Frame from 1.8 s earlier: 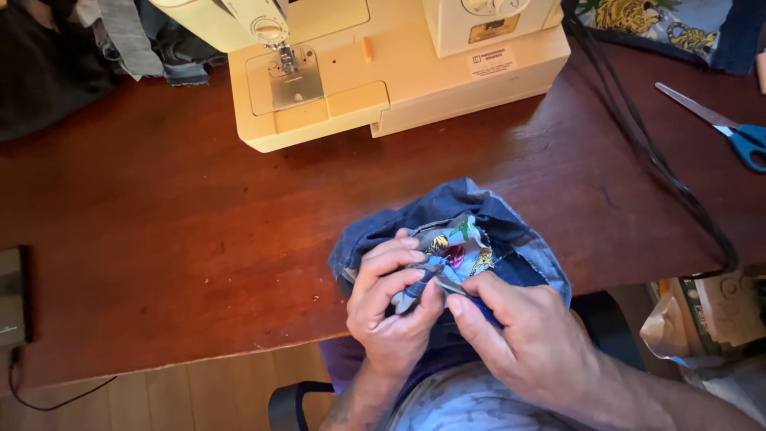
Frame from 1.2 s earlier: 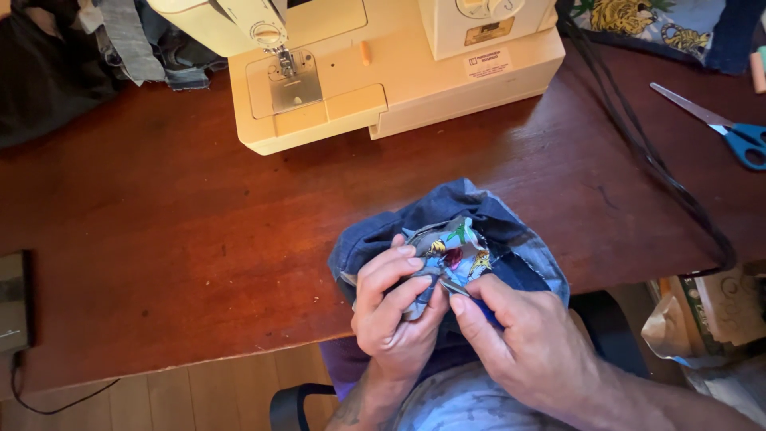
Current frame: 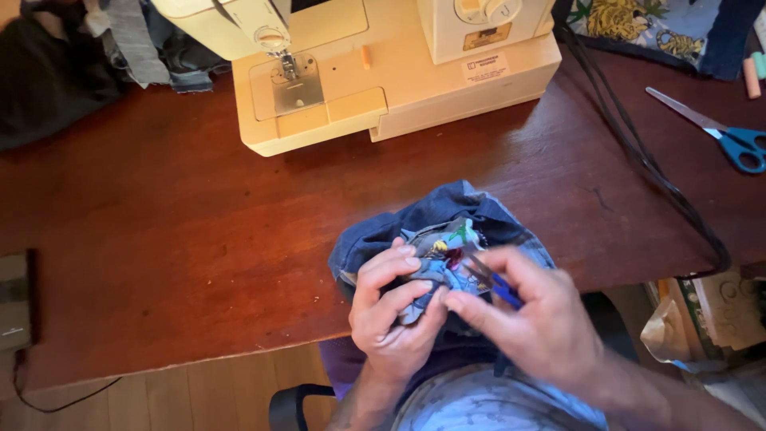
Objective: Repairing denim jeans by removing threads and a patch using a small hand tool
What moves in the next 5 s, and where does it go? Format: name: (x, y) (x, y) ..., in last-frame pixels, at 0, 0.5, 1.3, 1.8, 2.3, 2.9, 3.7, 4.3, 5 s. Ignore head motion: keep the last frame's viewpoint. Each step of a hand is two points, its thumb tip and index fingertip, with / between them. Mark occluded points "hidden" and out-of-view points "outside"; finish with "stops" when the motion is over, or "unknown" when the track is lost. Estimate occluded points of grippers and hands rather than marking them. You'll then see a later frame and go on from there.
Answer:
blue denim jeans with tiger-print patch: (450, 257) (446, 269) (448, 259) (448, 257) (449, 258) (448, 262) (448, 264) (446, 263) (434, 261)
small blue-handled thread snips: (497, 283) (488, 267) (467, 294) (467, 291) (472, 292) (498, 280) (498, 239) (474, 284) (449, 278)
left hand: (443, 291)/(429, 291) (439, 304)/(437, 300) (423, 281)/(420, 274) (434, 287)/(428, 279) (442, 286)/(434, 281) (439, 291)/(431, 283) (432, 296)/(427, 293) (409, 282)/(414, 278) (407, 280)/(410, 277)
right hand: (455, 298)/(464, 269) (455, 286)/(460, 289) (463, 304)/(461, 306) (463, 300)/(470, 311) (466, 301)/(472, 312) (463, 291)/(459, 276) (464, 252)/(469, 259) (479, 303)/(476, 262) (460, 294)/(455, 269)

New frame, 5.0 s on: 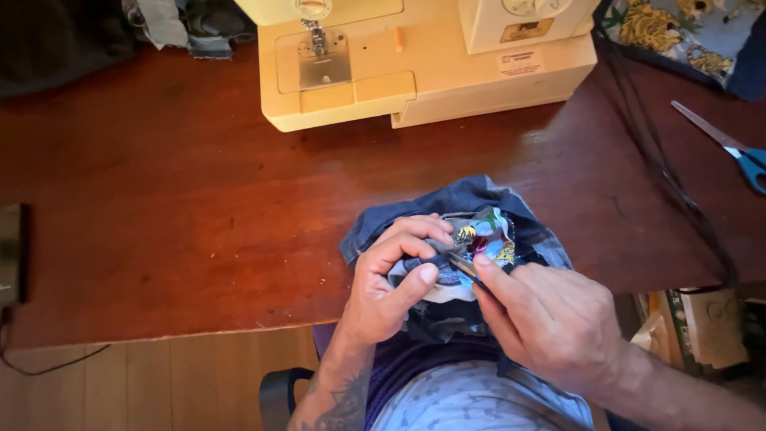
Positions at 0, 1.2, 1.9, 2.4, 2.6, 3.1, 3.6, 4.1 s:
small blue-handled thread snips: (470, 272) (497, 244) (510, 237) (492, 280) (480, 267) (494, 248) (507, 232) (518, 218)
left hand: (431, 269)/(432, 267) (442, 276)/(443, 277) (441, 267)/(445, 264) (437, 268)/(441, 267) (440, 271)/(444, 267) (442, 272)/(444, 269) (442, 271)/(443, 270) (441, 285)/(439, 280)
right hand: (479, 289)/(479, 263) (473, 259)/(480, 259) (492, 252)/(494, 234) (506, 293)/(495, 258) (525, 278)/(487, 262) (501, 295)/(476, 265) (537, 271)/(486, 256) (494, 239)/(502, 236)

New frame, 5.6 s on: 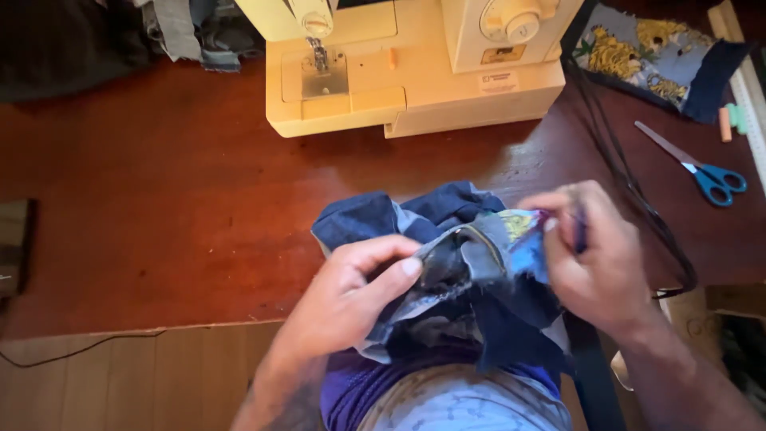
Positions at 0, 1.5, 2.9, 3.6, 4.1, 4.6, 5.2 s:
small blue-handled thread snips: (579, 225) (521, 349) (485, 286) (484, 278) (485, 283) (498, 286) (504, 282)
left hand: (421, 261)/(434, 270) (445, 262)/(446, 265) (445, 275)/(430, 236) (450, 275)/(436, 234) (450, 277)/(438, 237) (455, 282)/(446, 240) (458, 282)/(450, 239)
right hand: (558, 224)/(547, 223) (497, 282)/(519, 300) (506, 297)/(509, 331) (500, 284)/(527, 334) (503, 287)/(534, 336) (505, 290)/(534, 327) (505, 288)/(545, 322)

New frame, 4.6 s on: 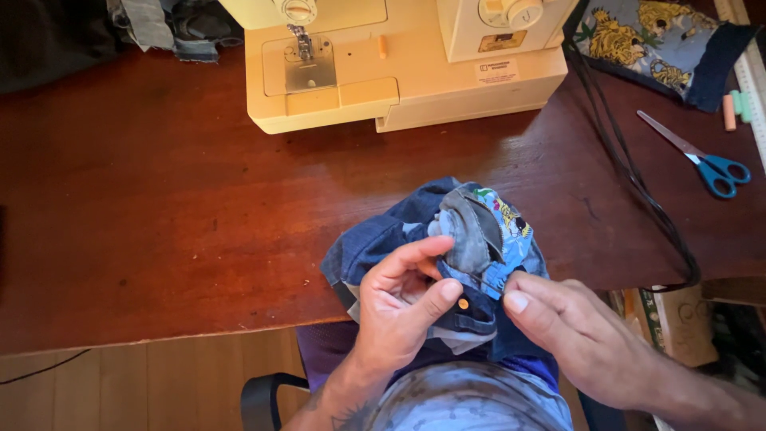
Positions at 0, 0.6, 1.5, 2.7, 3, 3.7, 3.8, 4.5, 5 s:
small blue-handled thread snips: (502, 290) (508, 285) (523, 275) (498, 292) (514, 289) (554, 282) (529, 248) (546, 230) (534, 276)
left hand: (458, 288)/(446, 244) (461, 289)/(451, 242) (467, 298)/(459, 245) (468, 296)/(461, 241) (468, 298)/(460, 244) (464, 299)/(460, 253) (466, 292)/(460, 265) (470, 276)/(473, 278) (449, 271)/(456, 279)
right hand: (509, 295)/(540, 332) (509, 293)/(552, 327) (491, 284)/(485, 263) (513, 308)/(529, 335) (514, 302)/(538, 343) (518, 293)/(533, 295) (493, 267)/(512, 264) (512, 237)/(519, 241) (530, 302)/(530, 249)

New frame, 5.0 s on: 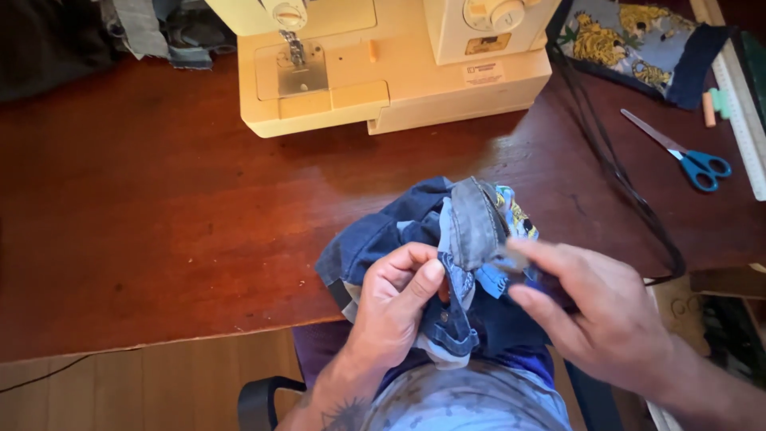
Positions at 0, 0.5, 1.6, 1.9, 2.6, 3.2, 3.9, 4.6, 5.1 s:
small blue-handled thread snips: (522, 268) (516, 292) (492, 290) hidden hidden hidden (525, 234) (531, 261) (502, 319)
left hand: (440, 266)/(447, 274) (463, 290)/(452, 279) (462, 289)/(453, 278) (461, 288)/(450, 277) (462, 290)/(452, 279) (460, 290)/(451, 278) (439, 256)/(447, 264) (468, 275)/(453, 246) (420, 261)/(416, 256)
right hand: (519, 294)/(518, 243) (512, 319)/(515, 272) (526, 317)/(504, 284) (524, 319)/(505, 286) (522, 310)/(504, 280) (529, 307)/(508, 269) (494, 244)/(496, 211) (526, 277)/(523, 240) (498, 346)/(495, 313)

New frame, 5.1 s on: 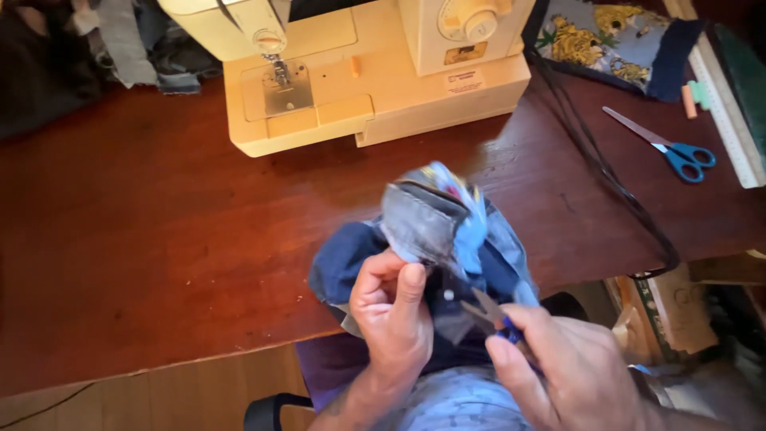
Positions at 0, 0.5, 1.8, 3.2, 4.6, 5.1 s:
small blue-handled thread snips: (500, 322) (460, 278) (466, 264) (489, 227) (481, 289) (479, 286)
left hand: (416, 269)/(412, 265) (428, 268)/(426, 271) (442, 259)/(437, 257) (449, 264)/(448, 269) (455, 271)/(452, 265) (454, 266)/(454, 262)
right hand: (498, 350)/(494, 316) (466, 298)/(471, 291) (473, 283)/(482, 293) (467, 233)/(479, 253) (480, 302)/(508, 332) (476, 302)/(507, 327)

